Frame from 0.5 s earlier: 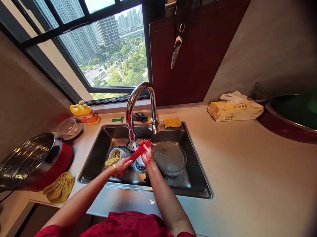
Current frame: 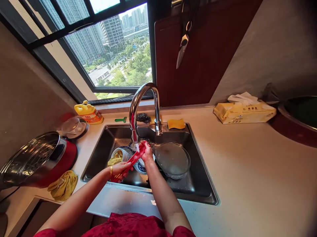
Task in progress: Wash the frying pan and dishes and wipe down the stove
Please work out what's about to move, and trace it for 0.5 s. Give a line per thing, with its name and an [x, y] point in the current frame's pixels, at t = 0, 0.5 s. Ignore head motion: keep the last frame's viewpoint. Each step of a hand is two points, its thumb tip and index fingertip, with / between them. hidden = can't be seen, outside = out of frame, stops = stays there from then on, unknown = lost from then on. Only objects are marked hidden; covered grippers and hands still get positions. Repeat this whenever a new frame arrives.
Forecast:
bunch of red chopsticks: [133, 160] [129, 166]
right hand: [145, 141]/[145, 142] [138, 144]/[137, 146]

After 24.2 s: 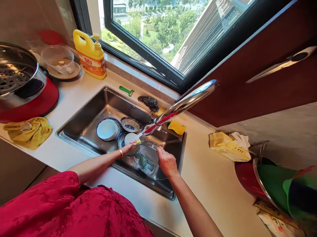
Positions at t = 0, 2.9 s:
clear glass dish: [148, 157] [134, 153]
right hand: [162, 157]/[156, 150] [141, 169]/[143, 155]

